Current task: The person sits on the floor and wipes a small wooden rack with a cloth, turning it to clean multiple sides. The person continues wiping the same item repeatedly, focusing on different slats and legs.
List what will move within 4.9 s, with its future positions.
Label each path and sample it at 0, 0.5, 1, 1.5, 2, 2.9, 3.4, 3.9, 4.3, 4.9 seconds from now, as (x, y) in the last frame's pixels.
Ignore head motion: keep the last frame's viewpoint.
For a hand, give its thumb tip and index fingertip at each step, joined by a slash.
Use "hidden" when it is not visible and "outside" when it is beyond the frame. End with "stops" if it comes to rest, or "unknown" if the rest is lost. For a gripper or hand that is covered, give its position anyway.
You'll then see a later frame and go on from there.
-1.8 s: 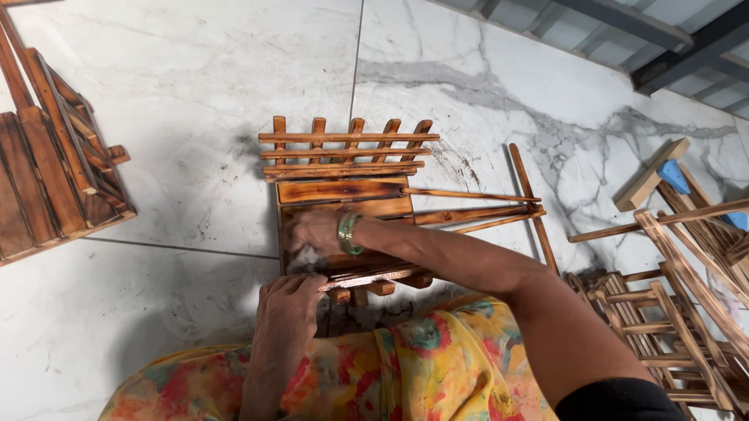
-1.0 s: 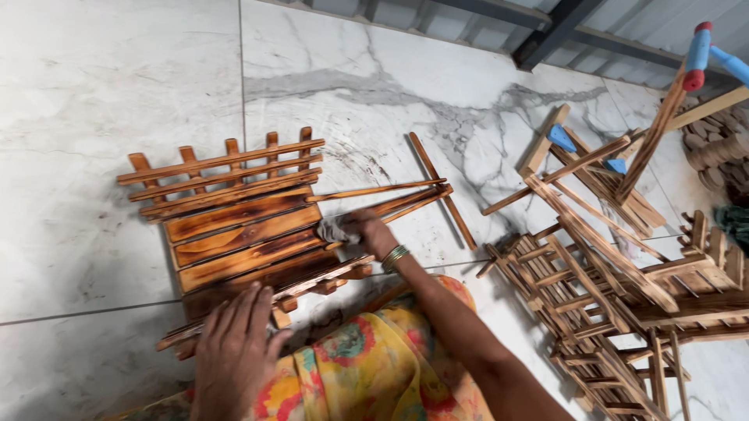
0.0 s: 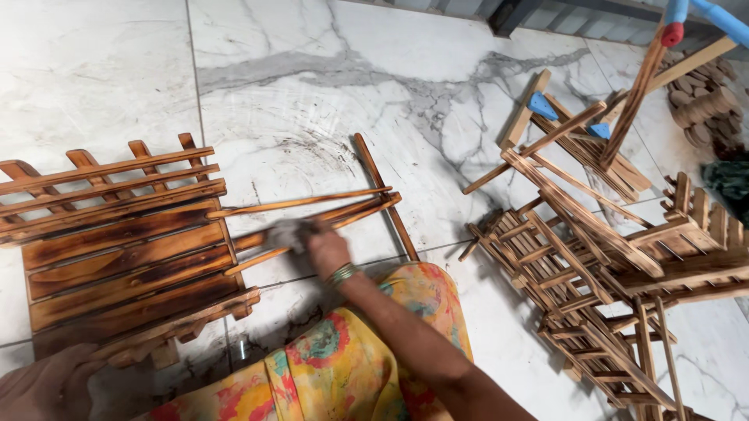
dark-stained wooden cart-shaped rack: (135, 267) (133, 266) (133, 280) (133, 277) (131, 280) (119, 270) (124, 260) stops
grey cloth: (287, 236) (281, 208) (335, 212) (349, 220) (275, 246) (360, 182) (400, 222) (326, 305) (284, 292) (312, 308)
left hand: (99, 352)/(87, 350) (203, 365)/(159, 312) (201, 349)/(180, 327) (206, 347)/(184, 325) (202, 342)/(178, 322) (217, 310)/(194, 295) (217, 314)/(195, 290) (328, 319)/(307, 284) (274, 296)/(267, 308) (306, 316)/(298, 310)
right hand: (310, 244)/(303, 233) (307, 205)/(285, 186) (348, 208)/(334, 200) (349, 216)/(351, 207) (293, 243)/(293, 239) (376, 195)/(377, 198) (411, 243)/(423, 234) (333, 340)/(336, 327) (363, 275)/(368, 252) (323, 294)/(312, 296)

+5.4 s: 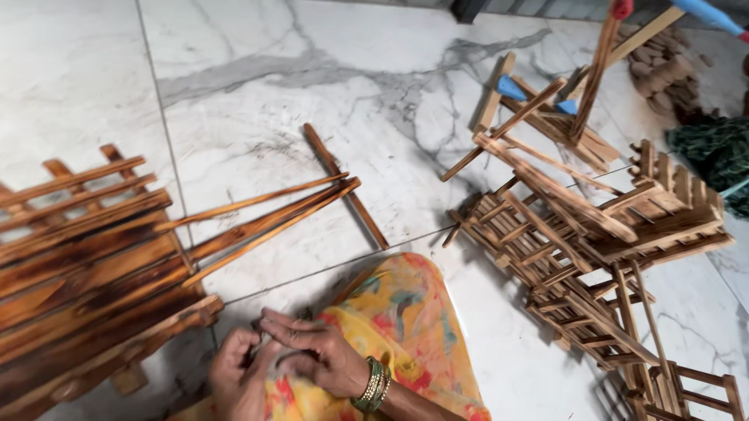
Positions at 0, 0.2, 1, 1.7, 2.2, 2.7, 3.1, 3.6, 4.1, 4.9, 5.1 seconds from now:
dark-stained wooden cart-shaped rack: (88, 281) (88, 281) (95, 307) (95, 315) (104, 312) (105, 299) (84, 288) (92, 288) (58, 289) (36, 303) (28, 298)
grey cloth: (272, 354) (298, 344) (355, 208) (328, 172) (352, 190) (380, 232) (367, 187) (396, 243) (370, 271) (351, 198) (351, 221)
left hand: (277, 341)/(266, 346) (281, 357)/(281, 348) (204, 364)/(167, 348) (216, 361)/(187, 341) (225, 360)/(202, 342) (202, 358)/(179, 355) (173, 345)/(139, 345) (156, 354)/(106, 319) (288, 246)/(272, 188) (265, 294)/(253, 236) (263, 294)/(250, 233)
right hand: (283, 368)/(261, 324) (290, 353)/(273, 326) (368, 209)/(355, 203) (338, 167)/(329, 157) (358, 193)/(352, 187) (395, 223)/(382, 224) (382, 176)/(367, 175) (414, 236)/(401, 244) (396, 259)/(371, 270) (356, 164)/(330, 168) (358, 199)/(333, 211)

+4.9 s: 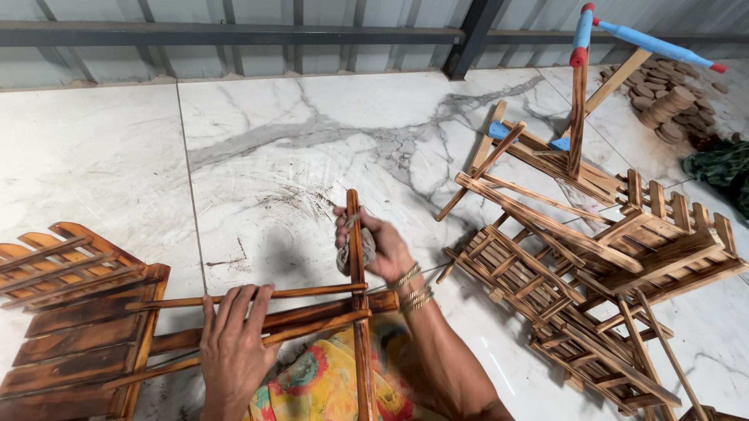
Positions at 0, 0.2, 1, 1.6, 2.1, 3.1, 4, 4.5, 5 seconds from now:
dark-stained wooden cart-shaped rack: (82, 349) (76, 344) (78, 346) (150, 330) (152, 335) (144, 330) (185, 293) (156, 308) (167, 310)
grey cloth: (356, 246) (356, 267) (344, 295) hidden hidden (376, 215) (314, 318) (184, 301) (221, 241)
left hand: (278, 340)/(266, 284) (276, 341)/(264, 282) (285, 305)/(260, 257) (368, 246)/(316, 209) (372, 259)/(321, 216) (155, 397)/(57, 385) (102, 342)/(52, 352) (38, 357)/(4, 386) (36, 390)/(0, 414)
right hand: (359, 214)/(335, 220) (362, 246)/(340, 258) (364, 262)/(348, 265) (322, 287)/(303, 283) (269, 304)/(249, 302) (354, 216)/(344, 213) (319, 327)/(310, 315) (196, 313)/(176, 293) (241, 258)/(225, 234)

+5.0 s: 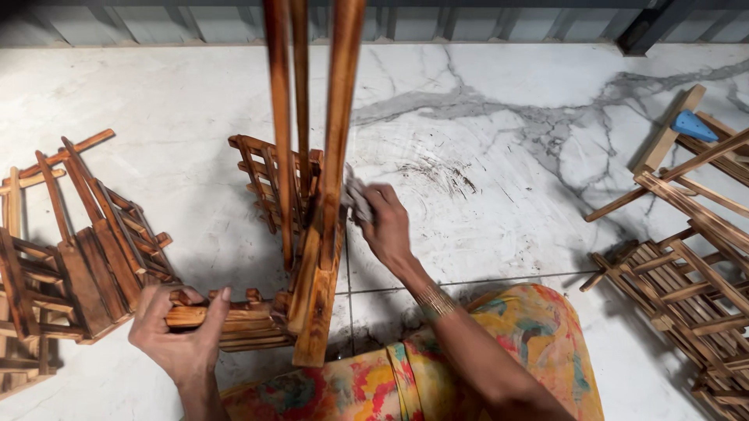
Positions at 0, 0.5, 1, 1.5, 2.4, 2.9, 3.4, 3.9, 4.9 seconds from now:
dark-stained wooden cart-shaped rack: (311, 251) (310, 241) (301, 224) (273, 225) (282, 224) (299, 228) (294, 229) (305, 211) (340, 234)
grey cloth: (356, 199) (346, 233) (324, 298) (299, 263) (326, 252) hidden hidden hidden hidden
left hand: (221, 290)/(200, 301) (227, 264)/(206, 277) (246, 254)/(214, 267) (202, 269)/(181, 283) (216, 276)/(195, 290) (251, 279)/(224, 295) (250, 286)/(223, 302) (295, 261)/(261, 273) (413, 251)/(412, 249)
right hand: (370, 218)/(361, 193) (350, 246)/(338, 226) (338, 302)/(323, 292) (302, 273)/(298, 259) (336, 247)/(329, 247) (323, 185)/(327, 182) (330, 200)/(323, 196) (355, 245)/(354, 238) (413, 282)/(405, 278)

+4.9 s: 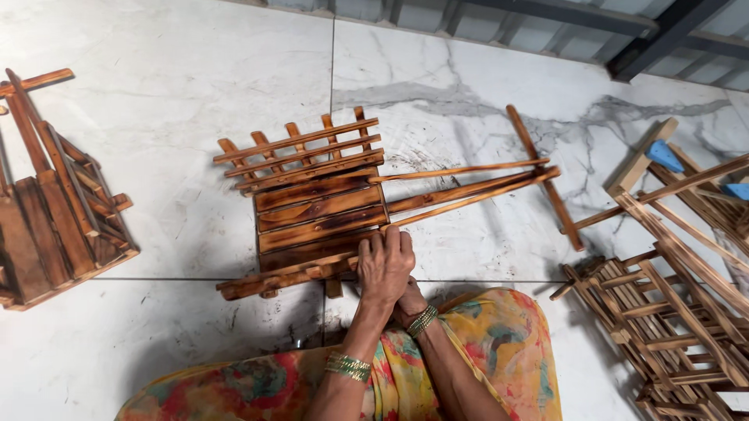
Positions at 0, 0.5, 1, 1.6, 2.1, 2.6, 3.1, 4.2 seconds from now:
grey cloth: hidden hidden (375, 275) (295, 312) (235, 244) (233, 261) (207, 236) (189, 249)
left hand: (394, 243)/(394, 240) (409, 256)/(407, 245) (298, 264)/(272, 247) (311, 319)/(307, 323) (247, 242)/(223, 232) (254, 265)/(256, 253) (225, 246)/(203, 228) (210, 256)/(189, 252)
right hand: (387, 274)/(380, 269) (383, 284)/(379, 274) (393, 258)/(389, 254) (349, 317)/(351, 271) (346, 276)/(340, 265) (344, 280)/(337, 271) stops

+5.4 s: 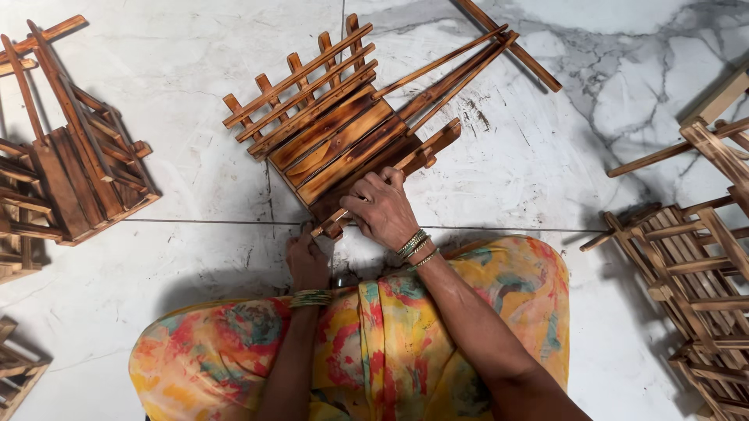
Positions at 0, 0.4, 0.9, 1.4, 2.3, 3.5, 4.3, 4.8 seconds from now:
dark-stained wooden cart-shaped rack: (343, 146) (343, 143) (343, 146) (344, 143) (344, 177) stops
grey cloth: (310, 232) (307, 233) (297, 247) (304, 226) (357, 221) (323, 336) (321, 294) (319, 262)
left hand: (312, 242)/(308, 223) (325, 253)/(316, 226) (302, 255)/(294, 238) (311, 237)/(304, 215) (373, 162)/(378, 150) (300, 334)/(296, 343) (307, 262)/(305, 257) (297, 266)/(296, 243)
right hand: (359, 210)/(346, 205) (350, 205)/(343, 201) (359, 204)/(349, 199) (354, 208)/(344, 201) (363, 273)/(357, 263) (345, 341)/(333, 334) (387, 252)/(375, 223) (363, 279)/(358, 238)

